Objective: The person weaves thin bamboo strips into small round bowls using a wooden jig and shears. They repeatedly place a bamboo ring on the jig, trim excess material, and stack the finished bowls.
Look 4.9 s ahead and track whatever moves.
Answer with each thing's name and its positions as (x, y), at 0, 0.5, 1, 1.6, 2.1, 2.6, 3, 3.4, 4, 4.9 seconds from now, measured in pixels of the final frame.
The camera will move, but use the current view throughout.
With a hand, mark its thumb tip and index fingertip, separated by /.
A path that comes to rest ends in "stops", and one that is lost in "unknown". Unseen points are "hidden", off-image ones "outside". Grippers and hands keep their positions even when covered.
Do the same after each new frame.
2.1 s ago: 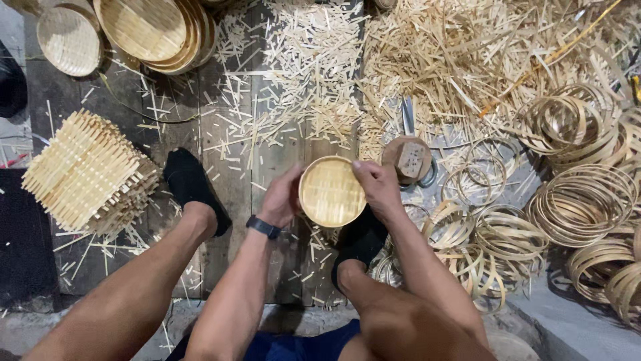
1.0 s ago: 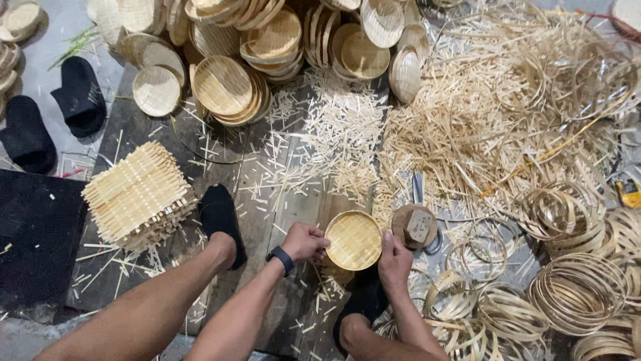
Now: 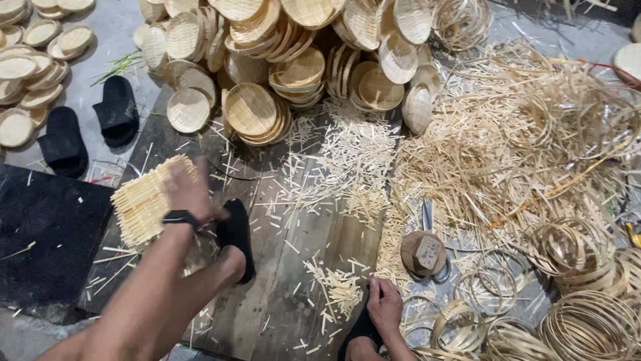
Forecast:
round wooden jig with block handle: (424, 254) (424, 254) (409, 241) (347, 255) (336, 238) (336, 238) hidden hidden hidden hidden
woven bamboo mat: (150, 199) (167, 197) (166, 193) (166, 185) (172, 171) (301, 214) (337, 245) (336, 244) (331, 245) (339, 253)
left hand: (224, 216)/(197, 163) (176, 223)/(149, 206) (132, 197)/(128, 200) (139, 180)/(136, 182) (146, 180)/(144, 186) (266, 208)/(264, 205) (315, 242)/(309, 230) (321, 256)/(305, 250) (326, 270)/(323, 268) (412, 282)/(415, 271)
right hand: (374, 280)/(372, 280) (389, 271)/(404, 263) (420, 245)/(425, 238) (363, 259)/(371, 251) (363, 252)/(357, 257) (371, 244)/(363, 240) (359, 253)/(369, 254) (360, 253)/(369, 254) (375, 255)/(383, 255) (429, 268)/(431, 262)

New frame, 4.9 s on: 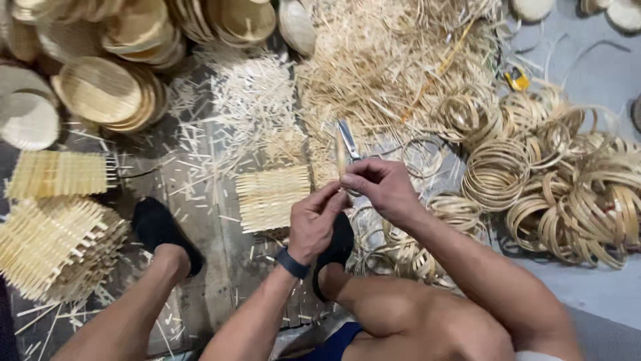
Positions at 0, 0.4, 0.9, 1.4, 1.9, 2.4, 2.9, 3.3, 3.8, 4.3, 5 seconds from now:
thin bamboo ring: (342, 160) (320, 239) (305, 241) (271, 207) (269, 202) (273, 194) (273, 192) (276, 195) (277, 200) (281, 196) (280, 194)
left hand: (338, 197)/(339, 186) (279, 197)/(301, 194) (249, 167)/(272, 204) (233, 170)/(236, 181) (229, 172)/(230, 182) (246, 197)/(243, 192) (248, 194)/(244, 190) (249, 194)/(244, 190) (269, 174)/(267, 172) (273, 171)/(273, 165) (271, 170)/(271, 167)
right hand: (346, 178)/(347, 171) (303, 211)/(301, 199) (274, 209)/(271, 198) (297, 163)/(295, 182) (294, 183)/(297, 186) (296, 185)/(299, 182) (298, 182)/(299, 179) (299, 184)/(301, 182) (298, 191)/(303, 189) (278, 219)/(281, 224) (279, 220)/(283, 224)

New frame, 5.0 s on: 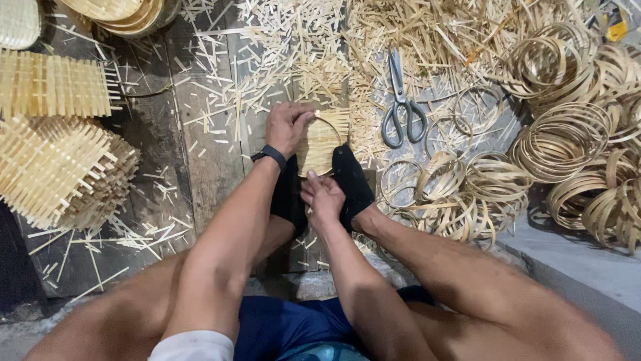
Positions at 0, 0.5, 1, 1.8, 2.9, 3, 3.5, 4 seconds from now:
woven bamboo mat: (320, 142) (320, 142) (314, 148) (310, 156) hidden hidden hidden hidden
gray-handled metal shears: (401, 101) (401, 101) (401, 101) (401, 101) (394, 117) (396, 121) (365, 139) (363, 135)
left hand: (310, 117)/(310, 112) (309, 114)/(307, 115) (308, 116)/(304, 120) (282, 138)/(280, 135) (323, 158)/(309, 129) (321, 157)/(316, 126) (337, 160)/(308, 125) (333, 158)/(324, 124)
right hand: (311, 174)/(314, 179) (318, 165)/(318, 176) (333, 128)/(338, 137) (289, 120)/(304, 124) (390, 149)/(403, 135) (390, 153)/(397, 145) (367, 156)/(387, 144) (374, 149)/(390, 139)

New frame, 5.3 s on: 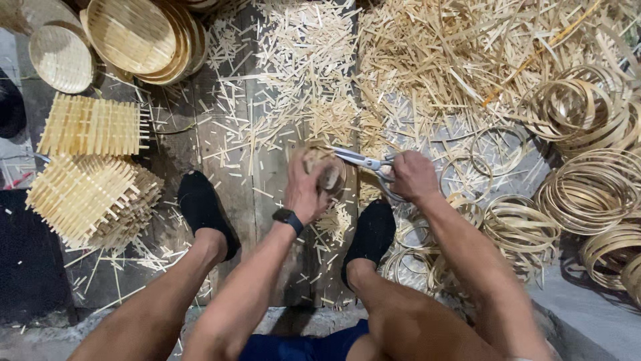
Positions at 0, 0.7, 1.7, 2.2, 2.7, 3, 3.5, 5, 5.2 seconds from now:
round wooden jig with block handle: (322, 173) (325, 172) (329, 176) (325, 183) (336, 193) (331, 188) (327, 188) (326, 190) (340, 210)
woven bamboo mat: hidden hidden hidden hidden hidden hidden hidden (323, 172) (295, 177)
thin bamboo ring: (320, 172) (324, 171) (328, 176) (324, 181) (334, 189) (329, 189) (327, 187) (323, 172) (295, 177)
gray-handled metal shears: (375, 164) (369, 159) (372, 161) (412, 130) stops
left hand: (333, 191)/(329, 160) (333, 193)/(334, 163) (330, 195)/(341, 170) (319, 157)/(315, 151) (328, 163)/(327, 158) (302, 181)/(309, 181) (306, 193)/(311, 193) (310, 156)/(315, 161) (283, 134)/(287, 147)
right hand: (391, 169)/(400, 162) (382, 177)/(399, 165) (386, 170)/(398, 160) (381, 165)/(391, 151) (352, 173)/(355, 174) (355, 183)/(355, 183) (352, 184)/(354, 185) (336, 196)/(342, 186) (366, 202)/(353, 185)

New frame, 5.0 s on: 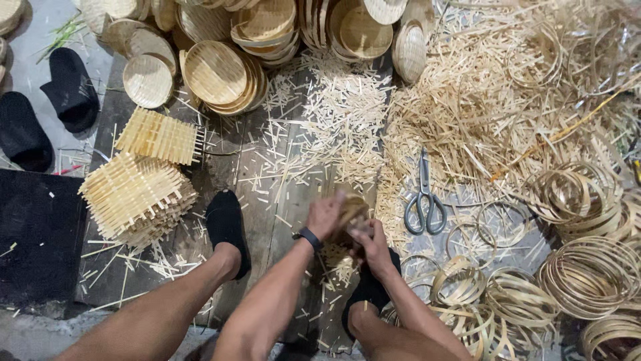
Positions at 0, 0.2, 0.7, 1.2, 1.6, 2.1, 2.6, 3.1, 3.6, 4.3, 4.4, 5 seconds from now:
round wooden jig with block handle: (355, 221) (370, 234) (365, 238) (338, 225) (340, 219) (340, 219) hidden hidden hidden hidden hidden hidden
woven bamboo mat: (349, 211) (321, 212) hidden hidden hidden hidden hidden hidden hidden hidden hidden hidden
woven bamboo mat with protruding strips: (158, 136) (158, 136) (158, 136) (158, 136) (159, 133) (334, 171) (346, 215) (341, 215) (339, 213) (346, 217) stops
thin bamboo ring: (349, 211) (321, 212) hidden hidden hidden hidden hidden hidden hidden hidden hidden hidden
left hand: (340, 194)/(341, 201) (319, 172)/(318, 185) (321, 149)/(326, 160) (319, 209)/(314, 198) (197, 151)/(193, 146) (301, 217)/(306, 215) (318, 216)/(304, 202) (317, 214)/(312, 208) stops
right hand: (357, 233)/(363, 226) (387, 239)/(376, 225) (382, 240)/(372, 228) (359, 228)/(356, 230) (368, 234)/(364, 239) (399, 216)/(372, 217) (366, 225)/(373, 225) (364, 223)/(371, 221) (361, 222)/(372, 221) (368, 224)/(377, 222) stops

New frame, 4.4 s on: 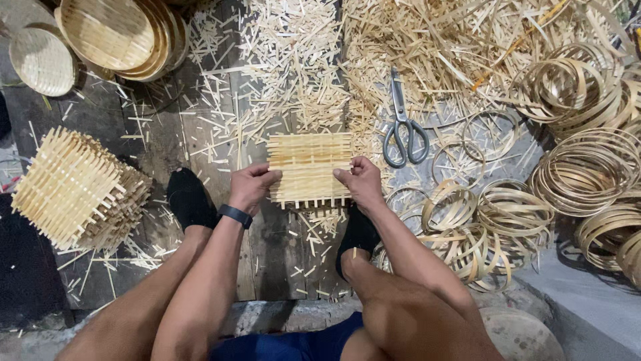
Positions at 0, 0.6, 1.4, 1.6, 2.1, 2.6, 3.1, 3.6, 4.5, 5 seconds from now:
thin bamboo ring: (458, 163) (458, 163) (468, 172) (477, 152) (337, 249) (295, 177) (310, 187) (310, 191) (302, 173) (357, 151)
left hand: (278, 174)/(278, 167) (281, 172)/(277, 167) (264, 165)/(250, 155) (267, 155)/(257, 143) (294, 183)/(332, 222) (214, 171)/(253, 177) (249, 166)/(256, 190) (263, 167)/(256, 191) (272, 153)/(286, 164) (262, 178)/(280, 200)
right hand: (336, 173)/(347, 169) (340, 170)/(349, 165) (485, 155)/(495, 151) (491, 143)/(493, 139) (308, 257)/(320, 232) (320, 174)/(317, 169) (333, 167)/(317, 186) (318, 163)/(339, 183) (302, 169)/(295, 170) (320, 180)/(326, 150)

